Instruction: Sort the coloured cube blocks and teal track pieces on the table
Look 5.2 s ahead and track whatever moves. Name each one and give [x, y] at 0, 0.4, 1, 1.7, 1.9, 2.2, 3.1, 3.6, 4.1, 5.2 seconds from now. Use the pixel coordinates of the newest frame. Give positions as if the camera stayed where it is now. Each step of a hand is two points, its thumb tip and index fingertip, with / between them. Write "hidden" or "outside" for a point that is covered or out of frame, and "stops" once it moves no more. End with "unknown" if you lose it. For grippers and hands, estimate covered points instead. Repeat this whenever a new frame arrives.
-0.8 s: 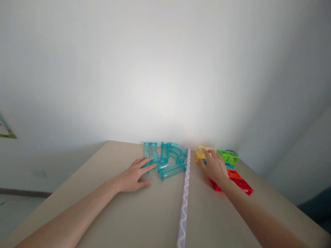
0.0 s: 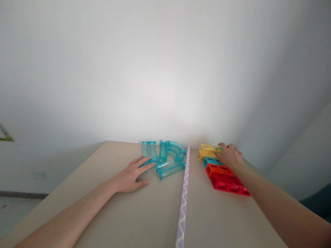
lilac patterned paper tube: [185, 186] [185, 186] [185, 188] [188, 184] [186, 176] [189, 157] [186, 149] stops
blue-orange-red cube row: [212, 169] [213, 172] [213, 180] [213, 179] [213, 179] [213, 179] [151, 226] [128, 244] [129, 233] [129, 233]
blue-orange-red cube row: [221, 172] [224, 175] [226, 191] [225, 191] [225, 191] [225, 191] [170, 237] [149, 237] [150, 231] [150, 231]
red and orange cube pair: [235, 182] [240, 187] [242, 211] [240, 210] [240, 210] [240, 210] [189, 247] [172, 241] stops
light blue cube: hidden hidden [252, 197] [251, 198] [251, 198] [251, 198] [194, 230] [180, 216] [166, 203] [166, 203]
yellow and green cube strip: [213, 151] [216, 153] [243, 172] [249, 175] [249, 175] [249, 175] [184, 186] [141, 174] [145, 175] [146, 175]
long straight teal track: [171, 170] [171, 170] [171, 170] [171, 170] [171, 170] [171, 170] [171, 170] [171, 170] hidden [206, 171]
right hand: [217, 151]/[220, 145] [221, 154]/[224, 151] [239, 175]/[247, 175] [244, 178]/[252, 180] [244, 179]/[251, 180] [244, 179]/[251, 179] [182, 196]/[186, 188] [139, 189]/[139, 171] [163, 175]/[161, 161] [183, 163]/[182, 156]

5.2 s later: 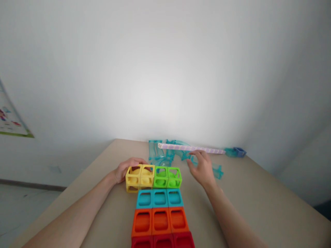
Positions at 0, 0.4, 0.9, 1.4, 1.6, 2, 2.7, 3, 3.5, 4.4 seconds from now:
blue-orange-red cube row: [142, 222] [142, 222] [142, 226] [142, 224] [142, 223] [137, 221] [133, 225] [131, 228] [90, 198] [121, 158]
blue-orange-red cube row: [161, 220] [161, 220] [161, 220] [161, 220] [160, 223] [156, 220] [157, 229] stops
red and orange cube pair: [180, 231] [180, 231] [180, 231] [180, 231] [183, 241] [178, 241] stops
left hand: [139, 164]/[149, 168] [140, 158]/[146, 160] outside/[144, 238] outside/[144, 237] outside/[143, 235] outside/[135, 235] outside/[132, 238] outside/[124, 244] [99, 210]/[92, 199] [129, 156]/[125, 154]
right hand: [190, 162]/[188, 156] [165, 181]/[163, 167] [165, 189]/[160, 168] [156, 212]/[148, 196] [158, 215]/[152, 199] [159, 214]/[156, 205] [155, 215]/[154, 205] [156, 215]/[154, 205] [160, 215]/[155, 207] [165, 185]/[162, 170]

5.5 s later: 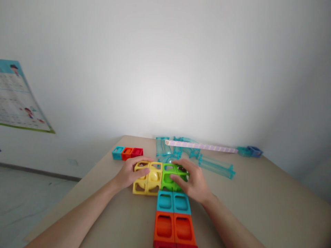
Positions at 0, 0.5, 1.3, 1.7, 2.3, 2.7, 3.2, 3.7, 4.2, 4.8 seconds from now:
blue-orange-red cube row: [164, 227] [164, 227] [183, 208] [181, 197] [181, 215] stops
red and orange cube pair: [185, 236] [185, 236] [200, 229] [202, 211] [201, 229] stops
light blue cube: [182, 203] [182, 203] [202, 201] [201, 198] [199, 191] [197, 185] stops
yellow and green cube strip: [162, 170] [157, 163] [149, 185] [160, 194] [163, 197] [163, 199] [162, 200] [167, 198] stops
yellow and green cube pair: [160, 187] [158, 179] [129, 207] [145, 199] [148, 196] [149, 197] [148, 196] [142, 181] [143, 170] [139, 154]
green cube: [179, 186] [179, 177] [150, 237] [149, 236] [143, 232] [141, 231] [138, 230] [146, 208] [151, 191] [150, 192]
left hand: [150, 170]/[153, 162] [145, 160]/[146, 154] [141, 169]/[145, 175] [151, 171]/[155, 163] [147, 198]/[149, 185] [143, 200]/[148, 196] [143, 198]/[145, 195] [142, 181]/[137, 182] [144, 170]/[138, 174] [135, 151]/[135, 157]
right hand: [173, 175]/[172, 164] [178, 166]/[184, 150] [192, 188]/[188, 190] [182, 176]/[174, 176] [164, 198]/[163, 183] [164, 204]/[154, 184] [164, 205]/[155, 185] [167, 202]/[155, 185] [161, 212]/[155, 198] [161, 213]/[158, 202]

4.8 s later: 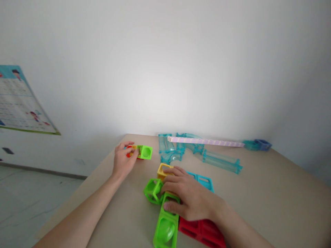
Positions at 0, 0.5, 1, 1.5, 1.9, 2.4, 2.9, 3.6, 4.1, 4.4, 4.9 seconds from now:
blue-orange-red cube row: [129, 153] [129, 153] [129, 153] [129, 153] [129, 153] [129, 153] [129, 153] [125, 150] [124, 155] [123, 156] [121, 154]
yellow and green cube strip: [171, 196] [171, 196] [171, 196] [171, 196] [171, 196] [171, 196] [171, 196] [167, 188] [167, 188] [168, 188] [166, 192]
yellow and green cube pair: [142, 152] [156, 156] [155, 158] [152, 162] [152, 164] [147, 162] [147, 161] [147, 161] [150, 164] [151, 162] [149, 153]
green cube: [154, 191] [154, 191] [154, 191] [154, 191] [154, 191] [154, 191] [154, 191] [154, 191] [154, 191] [154, 191] [152, 183]
short teal track: [165, 143] [165, 143] [165, 143] [165, 143] [165, 143] [166, 140] [176, 144] stops
left hand: [138, 149]/[138, 155] [149, 154]/[149, 157] [153, 166]/[153, 150] [153, 172]/[146, 162] [152, 169]/[148, 165] [146, 168]/[148, 165] [144, 166]/[143, 163] [145, 168]/[146, 152] [150, 167]/[160, 160] [152, 164]/[159, 157] [148, 153]/[152, 150]
right hand: [166, 210]/[163, 199] [165, 210]/[163, 198] [166, 210]/[165, 199] [166, 208]/[166, 198] [171, 172]/[167, 167] [163, 150]/[163, 153] [162, 169]/[161, 158] [162, 179]/[159, 167] [163, 178]/[164, 168] [163, 178]/[163, 170] [166, 178]/[161, 167]

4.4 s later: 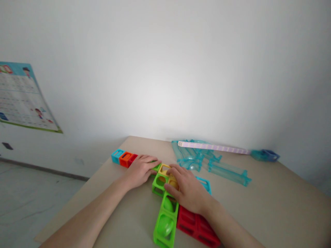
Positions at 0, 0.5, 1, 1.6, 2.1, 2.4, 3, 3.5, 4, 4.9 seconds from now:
blue-orange-red cube row: [127, 159] [125, 157] [128, 153] [135, 154] stops
blue-orange-red cube row: [186, 209] [186, 209] [186, 209] [187, 199] [179, 197] [176, 195] [167, 194] [162, 191] [159, 189] [152, 213]
red and orange cube pair: [206, 229] [206, 229] [206, 229] [207, 219] [201, 213] [196, 211] [186, 207] [188, 214] [186, 209] [187, 180]
light blue cube: [204, 185] [204, 185] hidden hidden [190, 181] [186, 183] [180, 180] [182, 184] [181, 187] [192, 192]
yellow and green cube strip: [171, 196] [169, 200] [170, 200] [167, 200] [159, 201] [156, 201] [148, 208] [138, 203] [136, 200] [129, 205]
yellow and green cube pair: [155, 167] [153, 158] stops
green cube: [160, 185] [157, 190] [157, 190] [154, 191] [145, 193] hidden hidden hidden hidden hidden
left hand: [155, 169]/[162, 162] [151, 157]/[155, 154] [148, 155]/[149, 150] [153, 184]/[169, 174] [157, 180]/[162, 174] [162, 220]/[176, 198] [165, 204]/[168, 201] [157, 199]/[160, 197] [153, 198]/[156, 196] [149, 210]/[152, 211]
right hand: [167, 185]/[167, 177] [170, 185]/[165, 173] [185, 180]/[176, 173] [187, 175]/[179, 171] [186, 180]/[178, 173] [181, 192]/[173, 173] [182, 213]/[171, 172] [186, 217]/[174, 177] [188, 203]/[173, 184] [183, 175]/[189, 176]

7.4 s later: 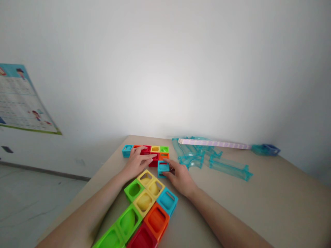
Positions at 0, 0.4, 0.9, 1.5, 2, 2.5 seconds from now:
blue-orange-red cube row: [157, 220] [157, 220] [157, 220] [157, 192] [160, 184] [161, 181]
light blue cube: [163, 168] [158, 169] [153, 169] [146, 161] [148, 155] [147, 153]
yellow and green cube strip: [137, 209] [137, 209] [137, 209] [140, 194] [145, 184] [146, 181]
green cube: [134, 190] [134, 190] [134, 190] [131, 182] [136, 176] [136, 174]
left hand: [151, 158]/[156, 154] [149, 158]/[158, 156] [147, 166]/[151, 170] [141, 157]/[146, 158] [145, 157]/[148, 153] [145, 157]/[143, 161]
right hand: [164, 173]/[161, 161] [161, 174]/[159, 158] [168, 170]/[165, 155] [167, 165]/[165, 158] [166, 164]/[162, 159] [164, 164]/[162, 158]

